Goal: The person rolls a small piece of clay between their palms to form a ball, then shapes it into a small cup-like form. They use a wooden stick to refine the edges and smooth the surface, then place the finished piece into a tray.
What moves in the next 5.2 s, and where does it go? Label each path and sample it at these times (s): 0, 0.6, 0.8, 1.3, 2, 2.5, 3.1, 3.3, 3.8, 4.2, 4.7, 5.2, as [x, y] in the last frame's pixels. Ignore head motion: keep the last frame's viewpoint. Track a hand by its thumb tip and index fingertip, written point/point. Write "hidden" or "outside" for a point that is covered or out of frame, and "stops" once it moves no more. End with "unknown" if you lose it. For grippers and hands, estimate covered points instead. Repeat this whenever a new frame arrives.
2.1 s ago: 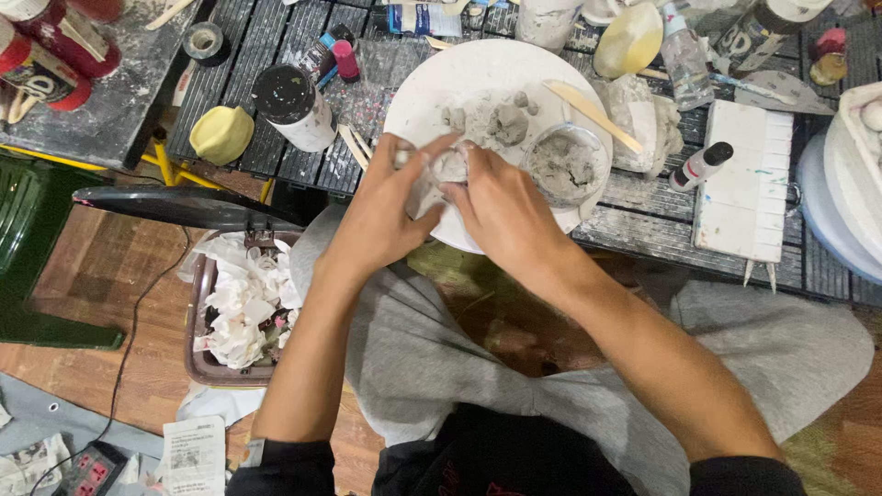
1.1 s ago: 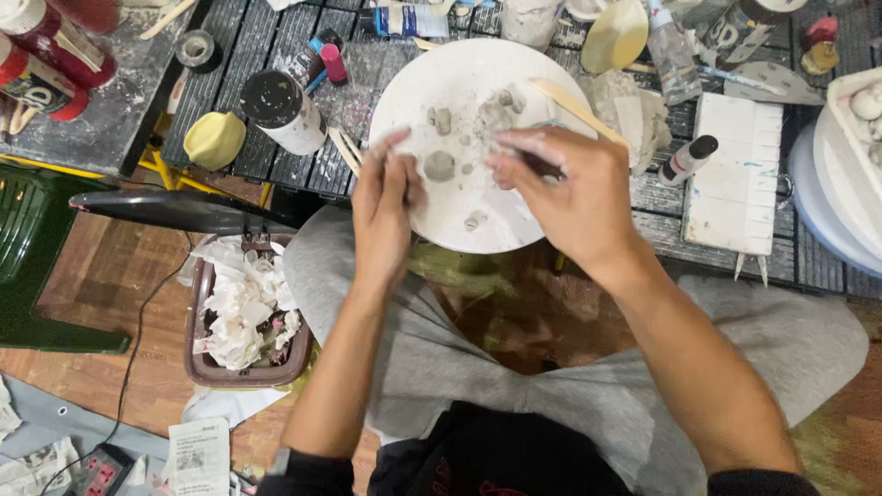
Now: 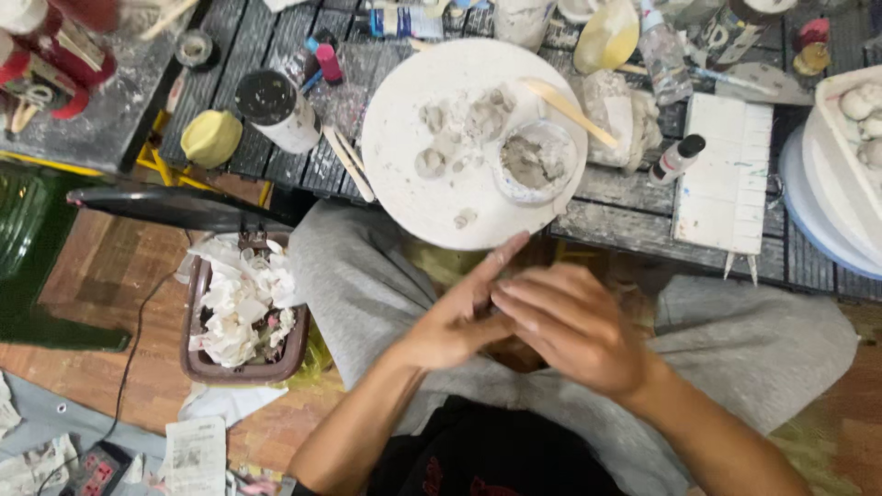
small grey clay piece: [513, 280] [577, 331] hidden hidden hidden hidden hidden hidden hidden hidden hidden hidden
left hand: [519, 327]/[527, 232] [571, 346]/[590, 260] [573, 365]/[565, 258] [537, 335]/[568, 240] [573, 350]/[553, 282] [507, 325]/[554, 273] [540, 349]/[568, 280] [546, 309]/[560, 266] [583, 346]/[596, 292] [548, 312]/[567, 268] [560, 353]/[538, 263] [511, 317]/[537, 258]
right hand: [503, 325]/[494, 297] [613, 302]/[609, 215] [598, 410]/[593, 267] outside/[600, 303] [720, 394]/[625, 217] [553, 491]/[555, 340] [590, 371]/[548, 294] [561, 392]/[536, 290] [510, 443]/[547, 351] [526, 361]/[550, 304] [569, 303]/[575, 279] [520, 439]/[527, 358]

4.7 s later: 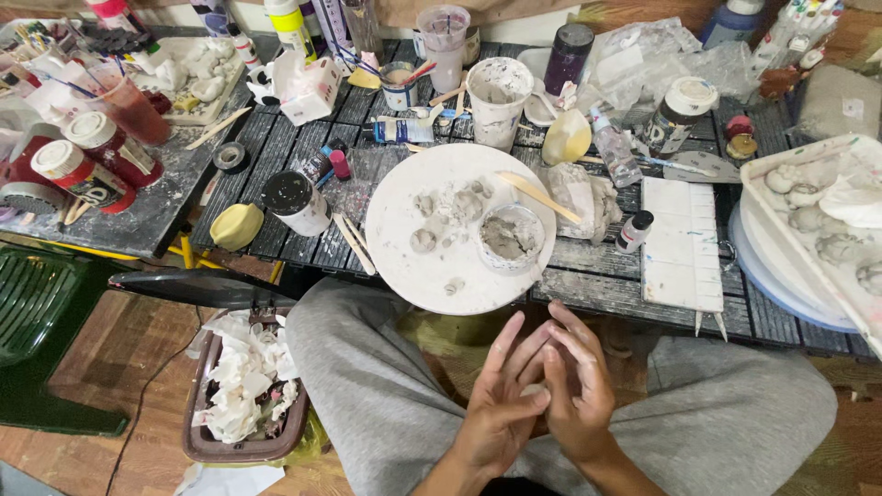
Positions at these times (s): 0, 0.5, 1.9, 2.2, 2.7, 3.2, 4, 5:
left hand: [544, 397]/[521, 317] [497, 360]/[520, 312] [518, 392]/[529, 346] [529, 376]/[557, 364] [506, 370]/[559, 346] [492, 354]/[539, 319] [473, 347]/[520, 298] [480, 322]/[541, 266]
right hand: [550, 352]/[553, 328] [508, 481]/[510, 393] [585, 471]/[554, 330] [525, 438]/[519, 338] [539, 452]/[535, 325] [544, 402]/[558, 339] [511, 495]/[562, 354] [549, 486]/[612, 340]

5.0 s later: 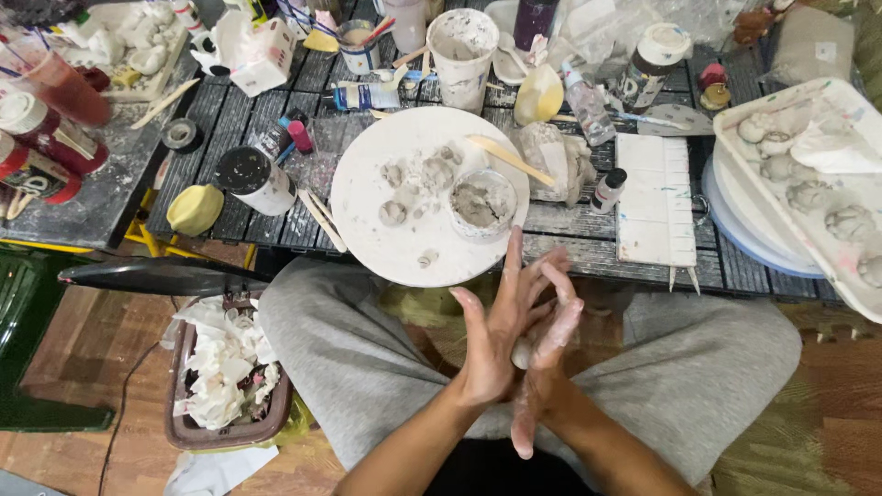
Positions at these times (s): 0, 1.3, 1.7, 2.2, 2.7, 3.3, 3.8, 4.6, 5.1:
small grey clay piece: [522, 354] [532, 372] [509, 350] [522, 337] [515, 340] [513, 344] [507, 341] [500, 343] [494, 349]
left hand: [451, 297]/[515, 232] [509, 326]/[552, 289] [514, 356]/[496, 277] [513, 348]/[523, 333] [505, 350]/[517, 335] [504, 353]/[513, 338] [509, 357]/[517, 339] [503, 359]/[514, 343] [492, 356]/[504, 349]
right hand: [532, 452]/[590, 303] [553, 436]/[542, 300] [510, 369]/[504, 314] [509, 358]/[517, 314] [510, 360]/[516, 319] [510, 362]/[516, 323] [511, 355]/[513, 323] [506, 362]/[513, 333] [498, 363]/[505, 338]

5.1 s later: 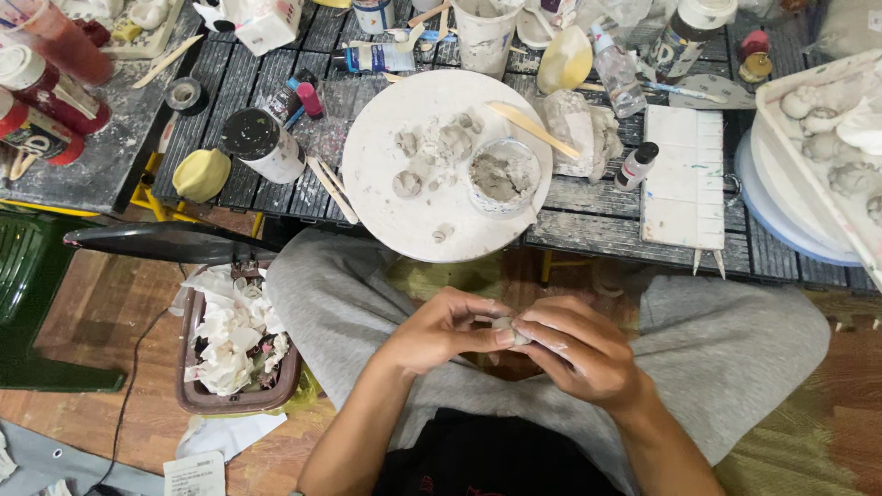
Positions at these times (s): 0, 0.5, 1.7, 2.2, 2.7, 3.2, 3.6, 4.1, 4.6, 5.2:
small grey clay piece: [510, 331] [448, 290] [467, 292] [516, 312] [535, 317] hidden hidden hidden hidden hidden
left hand: [507, 338]/[519, 331] [438, 295]/[467, 273] [462, 291]/[471, 285] [492, 294]/[519, 298] [518, 308]/[533, 300] [541, 316]/[566, 260] [444, 326]/[511, 232] [458, 293]/[547, 206] [450, 289]/[536, 206] [444, 315]/[513, 228]
right hand: [515, 346]/[524, 322] [478, 252]/[480, 218] [473, 303]/[464, 265] [510, 336]/[507, 283] [536, 330]/[530, 300] [546, 365]/[567, 235] [500, 477]/[538, 313] [454, 342]/[571, 232] [462, 447]/[507, 315] [440, 407]/[455, 258]

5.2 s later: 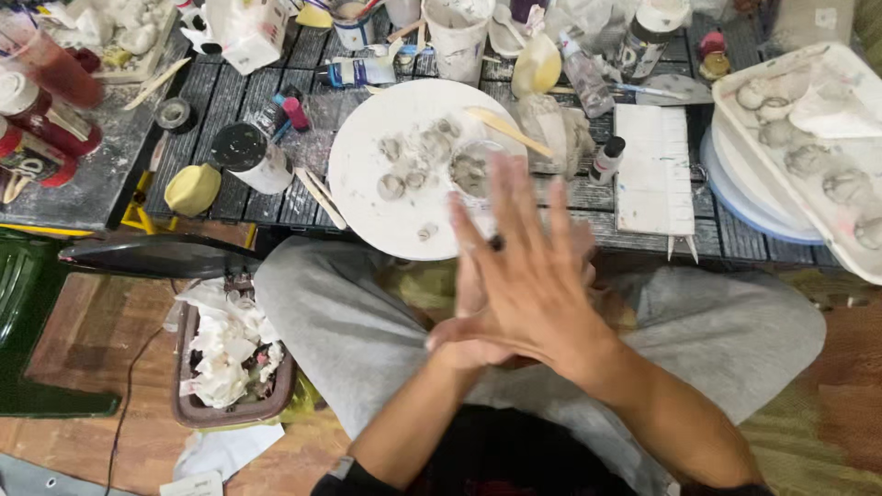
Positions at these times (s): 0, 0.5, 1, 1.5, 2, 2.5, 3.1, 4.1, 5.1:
small grey clay piece: hidden hidden hidden [539, 321] [526, 317] [510, 308] [502, 317] [531, 338] [527, 362]
left hand: [434, 284]/[496, 207] [451, 260]/[559, 210] [426, 257]/[523, 213] [485, 370]/[460, 219] [492, 328]/[482, 203] [448, 307]/[461, 190] [500, 285]/[502, 232] [506, 347]/[523, 322] [503, 363]/[527, 351]
right hand: [433, 376]/[443, 233] [424, 371]/[414, 237] [454, 408]/[457, 251] [711, 320]/[601, 213] [642, 339]/[581, 198] [596, 320]/[561, 185] [597, 276]/[551, 212] [516, 362]/[523, 314] [519, 380]/[528, 343]

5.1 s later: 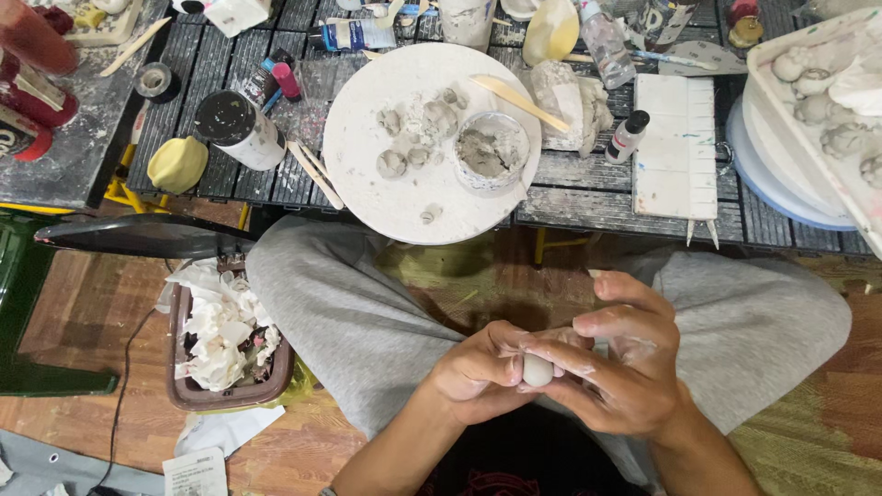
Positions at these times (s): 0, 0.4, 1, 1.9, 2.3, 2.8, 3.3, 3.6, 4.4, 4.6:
small grey clay piece: [537, 368] [531, 344] [538, 378] [536, 385] [538, 400] [541, 387] [541, 363] [529, 352] stops
left hand: [511, 367]/[537, 354] [523, 373]/[536, 328] [507, 377]/[552, 365] [515, 408]/[551, 380] [527, 422]/[556, 381] [524, 389]/[544, 368] [525, 372]/[544, 337] [531, 385]/[535, 328] [520, 362]/[537, 320] [519, 352]/[533, 313]
right hand: [528, 386]/[539, 351] [528, 366]/[530, 328] [520, 401]/[526, 350] [527, 397]/[526, 364] [532, 394]/[530, 371] [522, 389]/[527, 359] [520, 366]/[526, 342] [523, 380]/[537, 319] [532, 361]/[520, 344] [532, 356]/[518, 331]

